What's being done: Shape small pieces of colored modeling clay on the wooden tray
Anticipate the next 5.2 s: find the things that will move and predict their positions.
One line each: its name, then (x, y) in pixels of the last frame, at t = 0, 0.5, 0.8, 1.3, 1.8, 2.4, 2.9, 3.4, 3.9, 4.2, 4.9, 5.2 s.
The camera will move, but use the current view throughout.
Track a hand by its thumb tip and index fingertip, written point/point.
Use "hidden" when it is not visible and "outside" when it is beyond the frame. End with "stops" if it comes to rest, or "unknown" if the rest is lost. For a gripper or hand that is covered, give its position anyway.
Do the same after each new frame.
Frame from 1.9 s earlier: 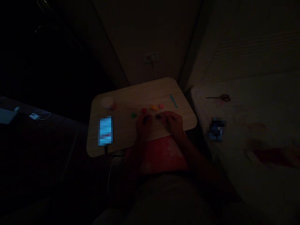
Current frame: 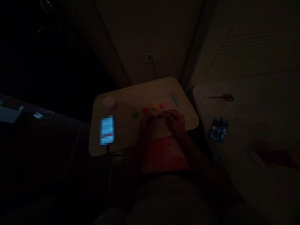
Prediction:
left hand: (156, 119)/(155, 119) (156, 119)/(156, 119) (156, 119)/(156, 119) (156, 119)/(155, 119) (153, 119)/(149, 121) (157, 117)/(156, 116) (162, 121)/(160, 112) (159, 119)/(158, 116) (159, 118)/(153, 116) (160, 120)/(155, 117) (158, 120)/(158, 119) (158, 120)/(158, 119)
right hand: (166, 114)/(164, 113) (165, 114)/(164, 114) (164, 115)/(165, 116) (168, 112)/(165, 111) (169, 112)/(166, 111) (167, 113)/(167, 115) (175, 109)/(174, 117) (166, 114)/(166, 113) (162, 117)/(161, 116) (160, 119)/(162, 117) stops

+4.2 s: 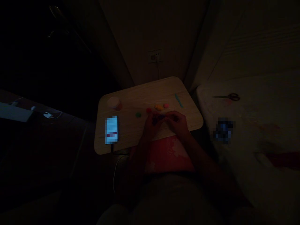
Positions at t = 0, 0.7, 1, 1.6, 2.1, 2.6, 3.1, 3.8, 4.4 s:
right hand: (164, 118)/(166, 116) (165, 118)/(166, 117) (165, 118)/(166, 117) (165, 119)/(166, 118) (163, 119)/(165, 118) (168, 114)/(167, 113) (168, 114)/(166, 114) (163, 120)/(160, 119) (163, 120)/(161, 120)

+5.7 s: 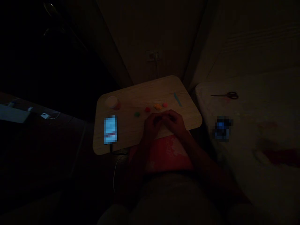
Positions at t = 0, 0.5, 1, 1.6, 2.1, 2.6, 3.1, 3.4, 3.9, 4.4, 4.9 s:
left hand: (163, 119)/(162, 117) (164, 120)/(164, 119) (164, 120)/(163, 120) (150, 115)/(150, 117) (151, 113)/(150, 117) (152, 114)/(150, 117) stops
right hand: (163, 118)/(162, 116) (161, 119)/(162, 120) (160, 119)/(163, 122) (168, 112)/(168, 117) (168, 113)/(165, 111) (165, 116)/(167, 117) (168, 113)/(165, 111) (167, 114)/(167, 112) (172, 109)/(173, 119) (168, 113)/(166, 113) (173, 109)/(173, 119)

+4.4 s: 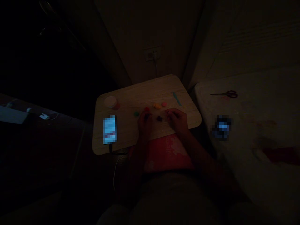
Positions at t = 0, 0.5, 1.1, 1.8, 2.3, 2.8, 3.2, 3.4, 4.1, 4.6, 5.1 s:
left hand: (152, 115)/(151, 116) (153, 114)/(152, 116) (155, 115)/(153, 116) (161, 118)/(160, 115) (160, 122)/(161, 120) (159, 118)/(158, 116) (158, 116)/(158, 115) stops
right hand: (168, 112)/(166, 112) (173, 108)/(172, 119) (168, 111)/(167, 111) (166, 113)/(167, 110) (165, 115)/(166, 114) (166, 113)/(167, 110) (165, 113)/(165, 112) (166, 113)/(166, 111) (170, 109)/(169, 115) (167, 112)/(165, 110) (165, 114)/(166, 114)

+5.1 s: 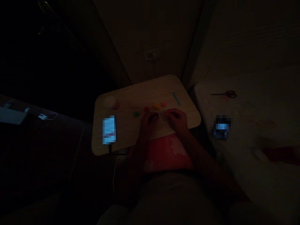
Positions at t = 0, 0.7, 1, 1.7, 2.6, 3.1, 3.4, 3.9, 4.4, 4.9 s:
left hand: (157, 116)/(156, 115) (158, 117)/(157, 116) (159, 118)/(158, 117) (161, 120)/(158, 119) (159, 118)/(159, 117) (154, 118)/(153, 116) (162, 120)/(159, 117) (162, 121)/(163, 117) (162, 120)/(162, 118) (163, 121)/(164, 116)
right hand: (165, 114)/(166, 114) (164, 116)/(164, 115) (163, 117)/(163, 114) (162, 118)/(163, 116) (167, 112)/(165, 114) (162, 117)/(162, 115) (161, 118)/(161, 117) (161, 119)/(160, 121) (159, 121)/(158, 119) (160, 119)/(161, 121)

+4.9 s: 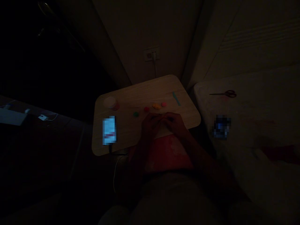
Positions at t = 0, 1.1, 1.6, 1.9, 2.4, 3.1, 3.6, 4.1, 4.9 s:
left hand: (163, 121)/(164, 116) (155, 117)/(156, 118) stops
right hand: (160, 119)/(161, 121) (165, 115)/(165, 117) (164, 115)/(163, 115) (164, 116)/(166, 118) (167, 112)/(165, 113) (167, 112)/(166, 116) (166, 113)/(166, 113) (170, 109)/(171, 119) (168, 112)/(169, 111)

